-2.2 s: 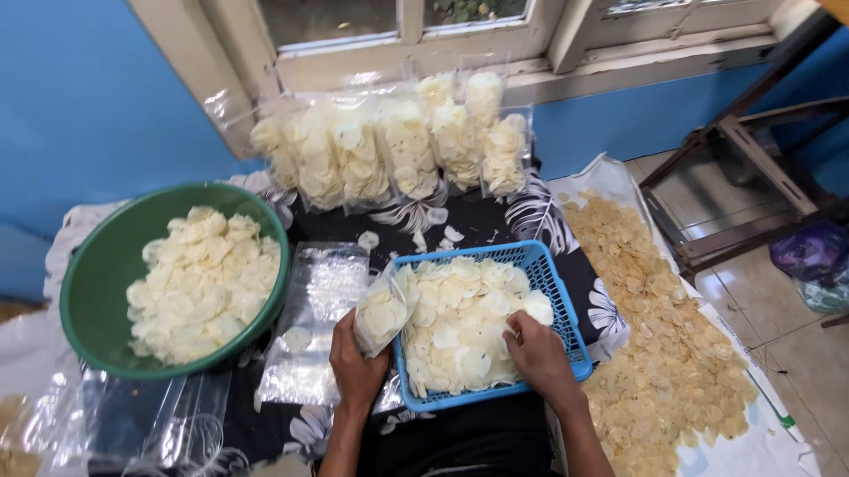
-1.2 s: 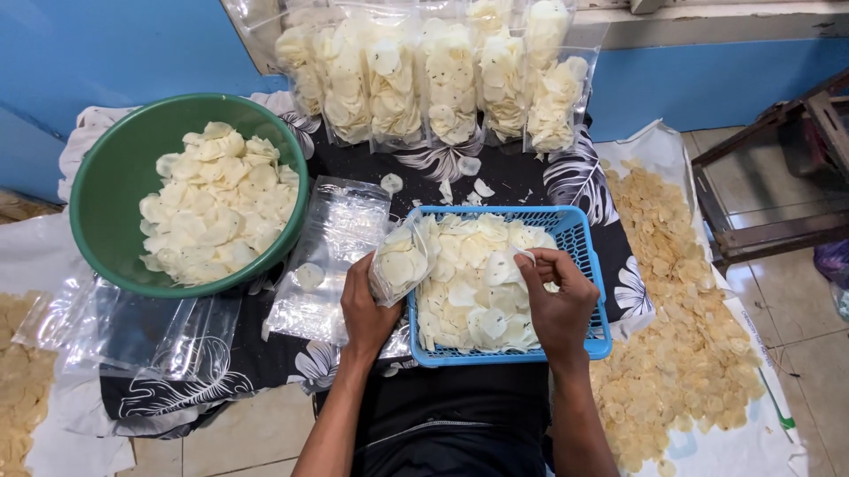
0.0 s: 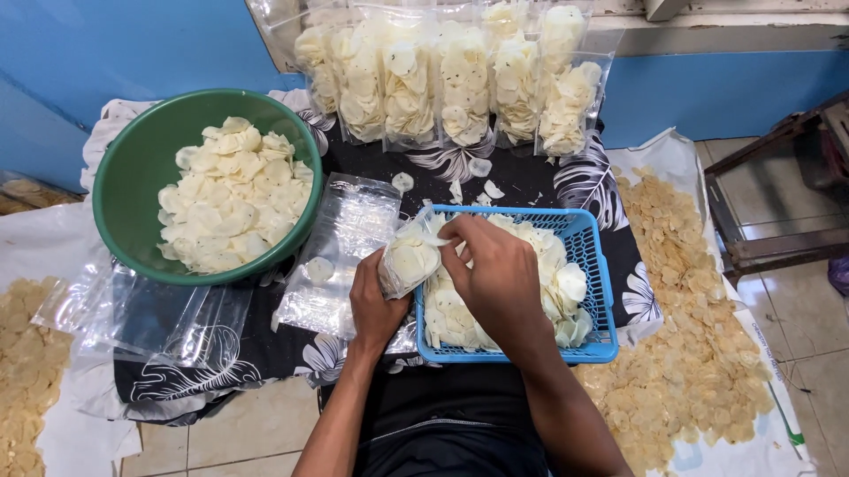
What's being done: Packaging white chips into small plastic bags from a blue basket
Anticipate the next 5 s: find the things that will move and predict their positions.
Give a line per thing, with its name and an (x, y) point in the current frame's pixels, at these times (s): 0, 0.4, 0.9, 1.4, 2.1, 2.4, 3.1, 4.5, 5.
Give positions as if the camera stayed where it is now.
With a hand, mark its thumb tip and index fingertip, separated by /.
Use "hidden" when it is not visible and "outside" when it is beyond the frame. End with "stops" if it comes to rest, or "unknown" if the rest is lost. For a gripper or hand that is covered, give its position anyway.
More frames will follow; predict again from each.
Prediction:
white chip: hidden hidden hidden hidden hidden (529, 274) (451, 254) hidden hidden
left hand: (408, 279)/(389, 251) (410, 281)/(390, 251) (410, 281)/(391, 251) (436, 297)/(390, 253) (410, 283)/(389, 257) stops
right hand: (448, 243)/(441, 237) (435, 237)/(433, 243) (431, 238)/(425, 239) (394, 314)/(398, 261) (521, 283)/(524, 255) (527, 276)/(519, 273) (473, 256)/(461, 248) (427, 270)/(406, 274) (430, 295)/(405, 269)

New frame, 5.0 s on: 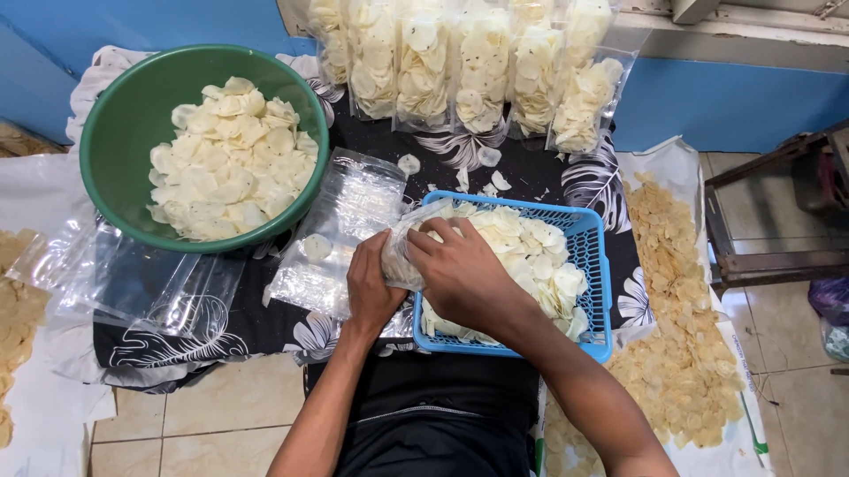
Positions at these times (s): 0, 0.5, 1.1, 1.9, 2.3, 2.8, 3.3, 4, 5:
white chip: hidden hidden hidden (504, 294) (463, 253) (420, 249) hidden hidden hidden
right hand: (434, 278)/(410, 249) (463, 275)/(449, 244) (507, 276)/(508, 272) (512, 293)/(514, 286) (483, 250)/(478, 228) (434, 246)/(428, 235) (418, 258)/(416, 260) (414, 289)/(420, 296) (517, 276)/(515, 269)

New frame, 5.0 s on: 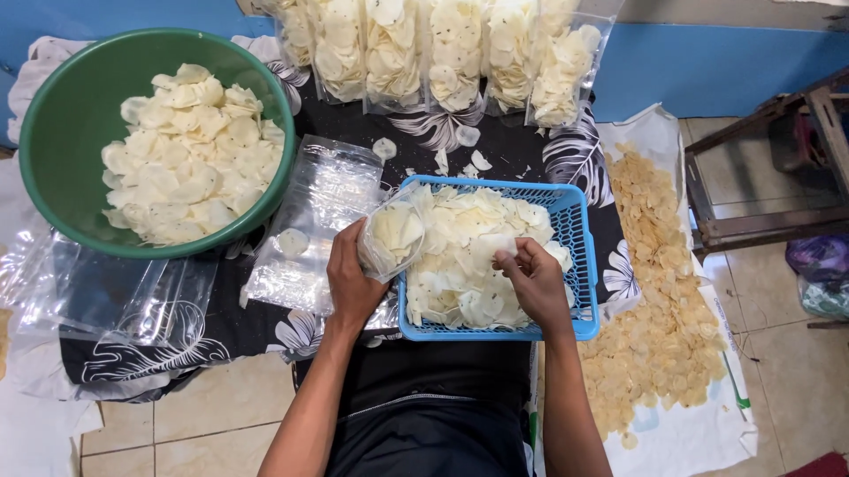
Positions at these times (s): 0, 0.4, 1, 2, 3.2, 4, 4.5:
white chip: (495, 246) (496, 242) (392, 225) hidden hidden hidden hidden
white chip: hidden hidden hidden hidden (511, 244) (405, 222) hidden
right hand: (501, 255)/(499, 248) (499, 256)/(503, 244) (403, 228)/(408, 223) (402, 230)/(400, 225) (511, 254)/(514, 242) (417, 232)/(409, 230) (418, 205)/(414, 209)

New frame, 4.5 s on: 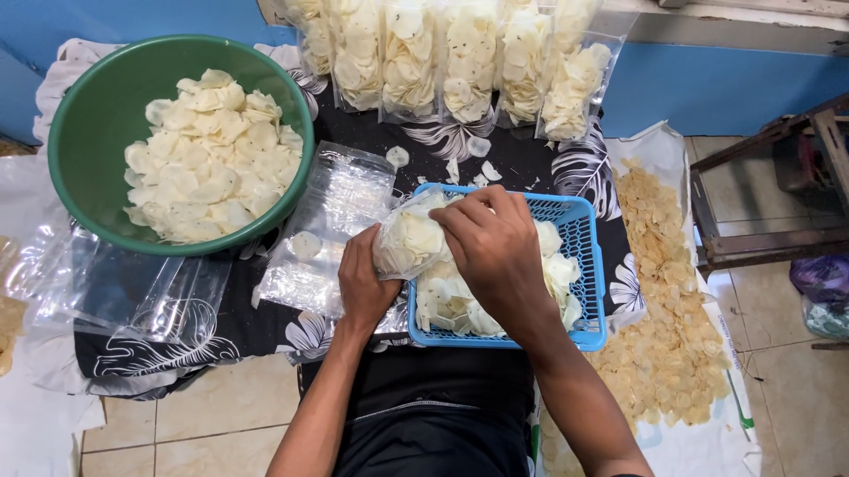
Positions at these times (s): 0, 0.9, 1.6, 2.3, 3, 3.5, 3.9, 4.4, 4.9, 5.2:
white chip: hidden hidden hidden (511, 262) (417, 228) hidden hidden hidden hidden hidden
white chip: hidden hidden hidden hidden hidden hidden hidden hidden (493, 260) (457, 242)
right hand: (436, 210)/(432, 213) (442, 228)/(434, 228) (466, 232)/(440, 214) (511, 269)/(513, 259) (430, 230)/(422, 243) (424, 238)/(394, 233) (438, 231)/(402, 236) (487, 255)/(487, 247) (504, 270)/(500, 261) (468, 243)/(464, 236)

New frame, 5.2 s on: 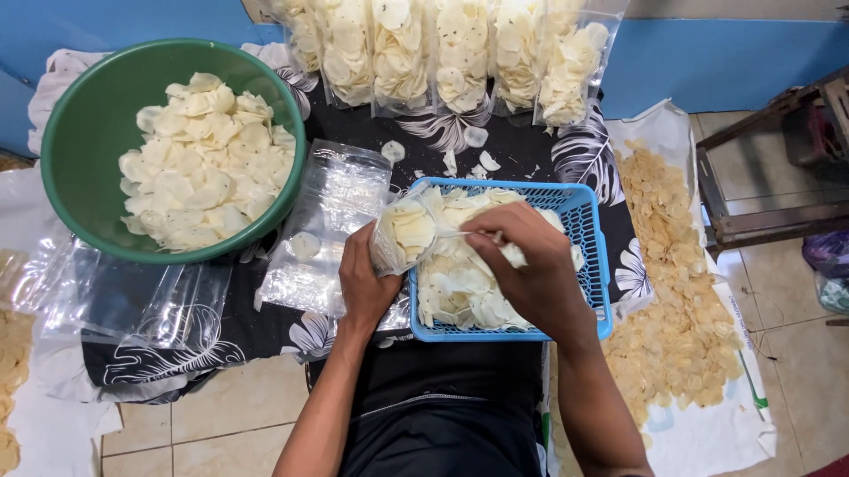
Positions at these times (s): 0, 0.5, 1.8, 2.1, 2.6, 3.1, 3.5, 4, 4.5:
clear plastic bag of white chips: (406, 232) (393, 241) (386, 223) (360, 223) (379, 129) (326, 32) (331, 58) (323, 54) (323, 54)
left hand: (401, 249)/(381, 225) (398, 251)/(380, 225) (406, 257)/(370, 223) (402, 251)/(391, 247) (395, 238)/(328, 205) (391, 234)/(343, 202) (346, 234)/(348, 220) (282, 233)/(305, 250) (363, 251)/(351, 234)
right hand: (463, 234)/(459, 227) (403, 226)/(391, 225) (366, 257)/(373, 224) (380, 270)/(430, 153) (333, 151)/(398, 102) (290, 60)/(362, 51) (309, 86)/(375, 52) (367, 204)/(368, 175) (395, 164)/(379, 160)

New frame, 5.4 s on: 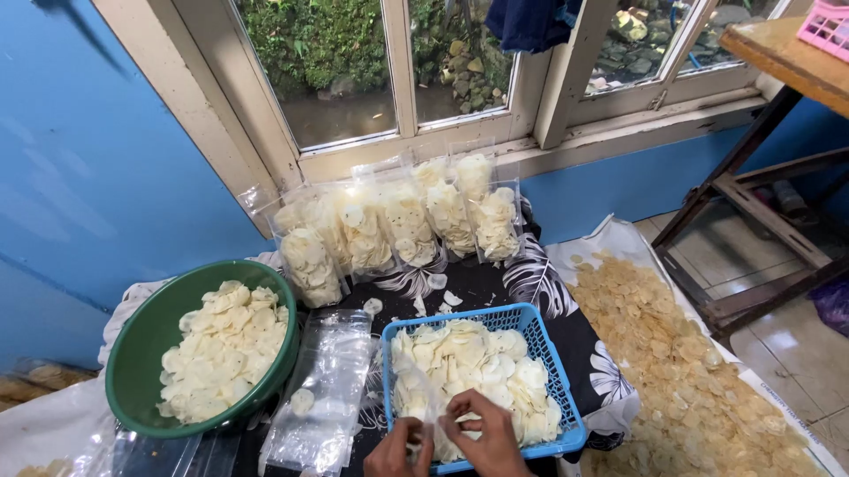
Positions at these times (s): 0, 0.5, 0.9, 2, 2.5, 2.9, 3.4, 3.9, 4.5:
empty clear plastic bag: (417, 395) (431, 381) (451, 403) (437, 398) (423, 429) (413, 452) (414, 404) (407, 414) (358, 362)
left hand: (427, 431)/(420, 430) (430, 409)/(424, 416) (449, 424)/(445, 424) unknown
right hand: (443, 426)/(449, 413) (444, 432)/(439, 423) (460, 436)/(469, 431) (409, 366)/(398, 334) unknown

